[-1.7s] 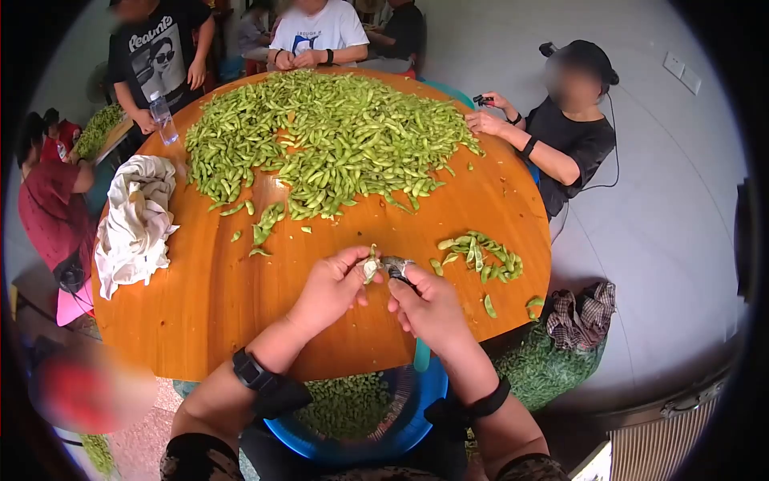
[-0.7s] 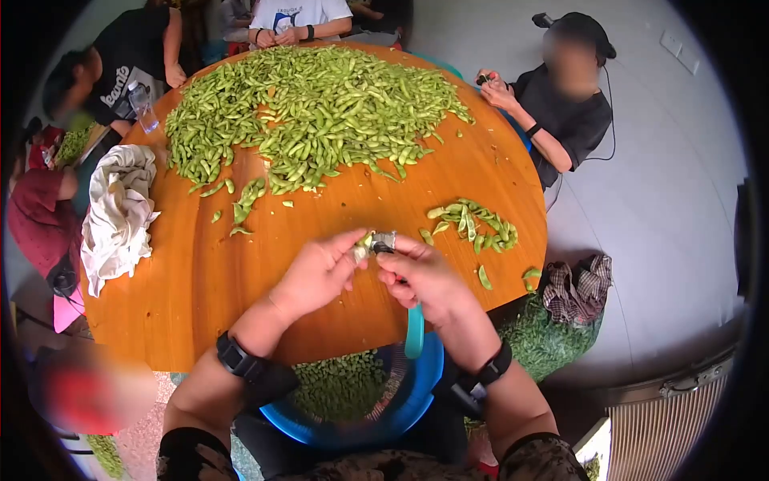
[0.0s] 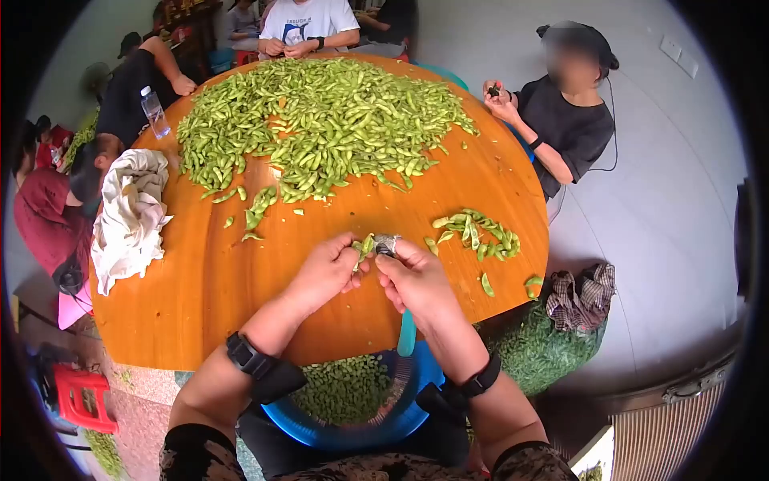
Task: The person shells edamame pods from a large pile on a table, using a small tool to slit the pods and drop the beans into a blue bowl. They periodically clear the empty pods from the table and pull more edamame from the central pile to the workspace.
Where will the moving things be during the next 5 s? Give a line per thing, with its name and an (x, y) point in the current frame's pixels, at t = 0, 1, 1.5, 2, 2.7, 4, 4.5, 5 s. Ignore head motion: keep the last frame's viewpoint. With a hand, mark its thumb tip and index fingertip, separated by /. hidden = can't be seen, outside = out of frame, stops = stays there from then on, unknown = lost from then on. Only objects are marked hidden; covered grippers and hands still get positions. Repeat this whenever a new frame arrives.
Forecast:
small cutting tool with teal handle: (401, 289) (473, 282) (472, 286) (401, 287) (407, 292) (395, 294) (479, 287) (467, 296)
green edamame pod: hidden hidden hidden (316, 228) (374, 249) (360, 250) hidden hidden
left hand: (356, 252)/(369, 253) (359, 304)/(368, 294) (244, 191)/(236, 193) (310, 231)/(312, 225) (364, 263)/(371, 248) (352, 254)/(358, 247) (340, 274)/(339, 268) (315, 207)/(312, 200)
right hand: (379, 257)/(371, 257) (468, 244)/(466, 247) (465, 252)/(462, 257) (375, 267)/(365, 261) (383, 268)/(376, 264) (369, 270)/(362, 263) (473, 255)/(468, 259) (452, 271)/(443, 264)

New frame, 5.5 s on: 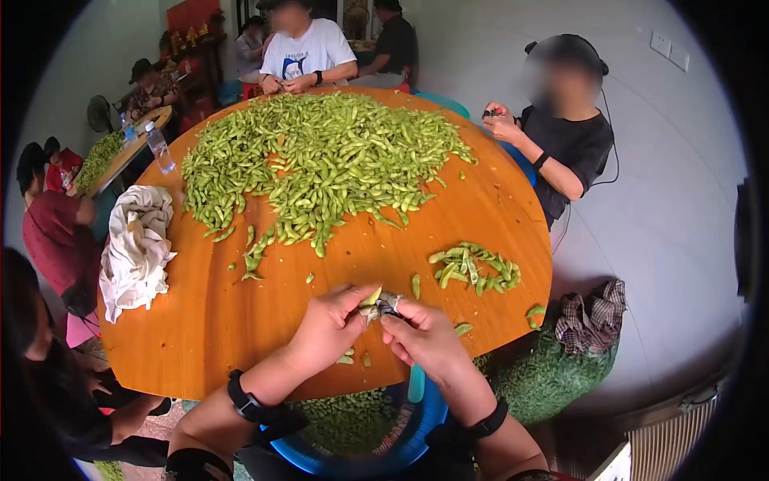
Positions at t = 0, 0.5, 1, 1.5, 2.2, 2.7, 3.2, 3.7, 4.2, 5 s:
small cutting tool with teal handle: (407, 340) (403, 341) (400, 342) (399, 330) (392, 333) (397, 336) (395, 336) (399, 344) (475, 323) (479, 327)
green edamame pod: (373, 298) (371, 296) (369, 295) (359, 297) (359, 294) (364, 294) (355, 291) (361, 302) hidden hidden
left hand: (362, 311)/(378, 290) (358, 304)/(373, 289) (360, 313)/(375, 288) (358, 310)/(367, 286) (349, 306)/(366, 277) (355, 303)/(373, 285) (356, 297)/(368, 289) (359, 304)/(373, 298) (341, 323)/(352, 315) (401, 325)/(406, 314)
right hand: (385, 318)/(382, 325) (385, 313)/(376, 309) (381, 315)/(372, 314) (379, 317)/(376, 313) (369, 316)/(363, 310) (377, 309)/(367, 303) (371, 309)/(363, 307) (375, 315)/(367, 314) (471, 286)/(468, 288) (473, 291)/(472, 298)

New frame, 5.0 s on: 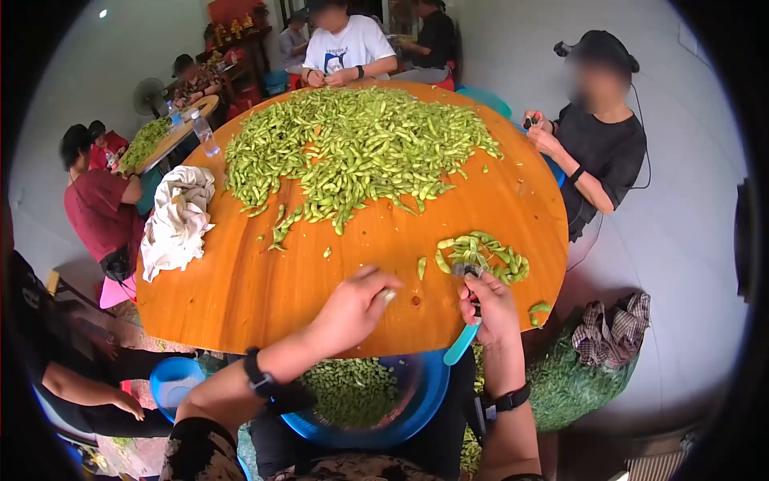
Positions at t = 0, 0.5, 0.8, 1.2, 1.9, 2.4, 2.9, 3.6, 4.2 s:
small cutting tool with teal handle: (472, 313) (472, 309) (441, 313) (408, 305) (402, 311) (406, 306) (438, 312) (438, 304) (398, 309)
green edamame pod: hidden (340, 220) (364, 248) (387, 259) (383, 271) (381, 262) (414, 268) hidden hidden
green edamame pod: hidden hidden hidden hidden hidden hidden hidden (286, 211) (373, 271)
left hand: (393, 298)/(398, 288) (341, 229)/(335, 224) (360, 251)/(364, 246) (377, 265)/(383, 257) (371, 279)/(383, 265) (370, 263)/(385, 263) (360, 287)/(366, 286) (286, 228)/(290, 221) (365, 283)/(373, 269)
right hand: (470, 277)/(469, 284) (472, 276)/(470, 283) (426, 291)/(418, 283) (391, 284)/(382, 279) (391, 285)/(385, 277) (390, 279)/(384, 275) (423, 287)/(420, 283) (419, 285)/(417, 282) (380, 287)/(372, 282)

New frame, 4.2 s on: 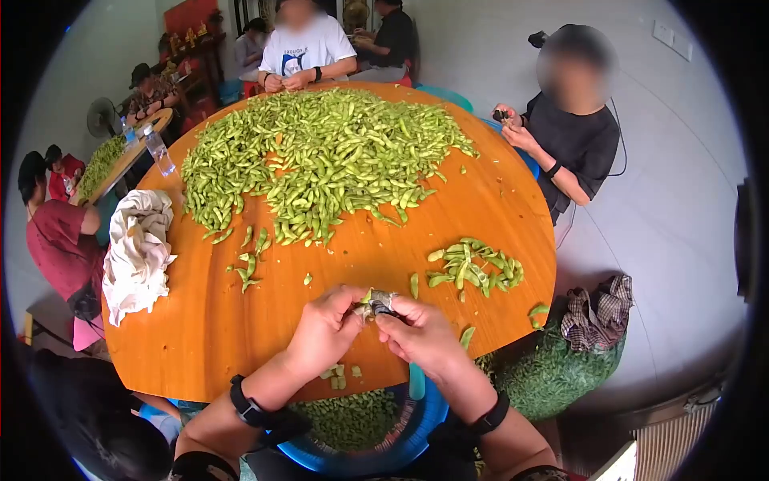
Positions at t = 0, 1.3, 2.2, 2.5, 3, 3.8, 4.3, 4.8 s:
small cutting tool with teal handle: (402, 338) (402, 328) (395, 328) (394, 331) (456, 304) (457, 326) (426, 336) (419, 332)
green edamame pod: hidden hidden hidden hidden hidden (286, 228) (381, 301) (360, 291)
left hand: (359, 313)/(366, 296) (348, 294)/(359, 286) (351, 315)/(363, 274) (350, 321)/(361, 279) (342, 318)/(352, 307) (282, 246)/(290, 233) (370, 314)/(383, 299) (354, 288)/(362, 278)
right hand: (379, 317)/(369, 312) (378, 306)/(372, 300) (361, 310)/(367, 314) (355, 312)/(364, 315) (434, 272)/(440, 270) (439, 300)/(435, 302) (400, 322)/(396, 319) (396, 315)/(395, 307)

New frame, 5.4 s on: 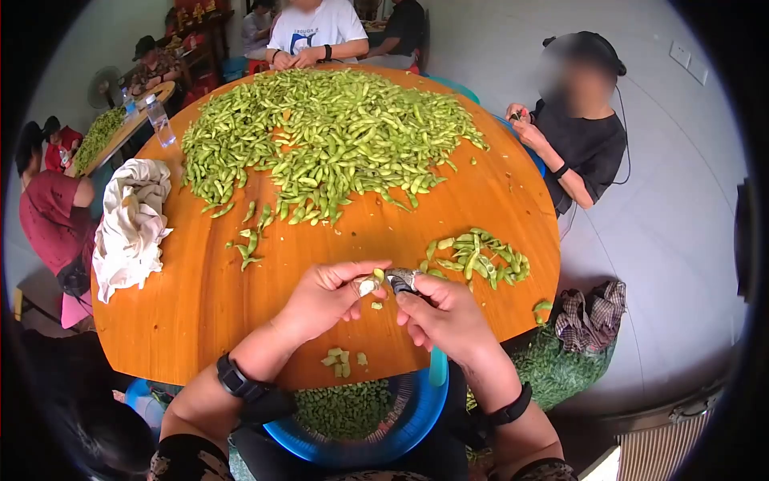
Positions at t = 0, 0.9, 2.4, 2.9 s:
small cutting tool with teal handle: (425, 320) (407, 322) (481, 310) (494, 311)
left hand: (368, 285)/(386, 268) (362, 292)/(380, 262) (353, 291)/(361, 285) (335, 210)/(328, 203)
right hand: (401, 298)/(392, 299) (385, 298)/(376, 292) (478, 271)/(473, 267) (491, 275)/(485, 275)

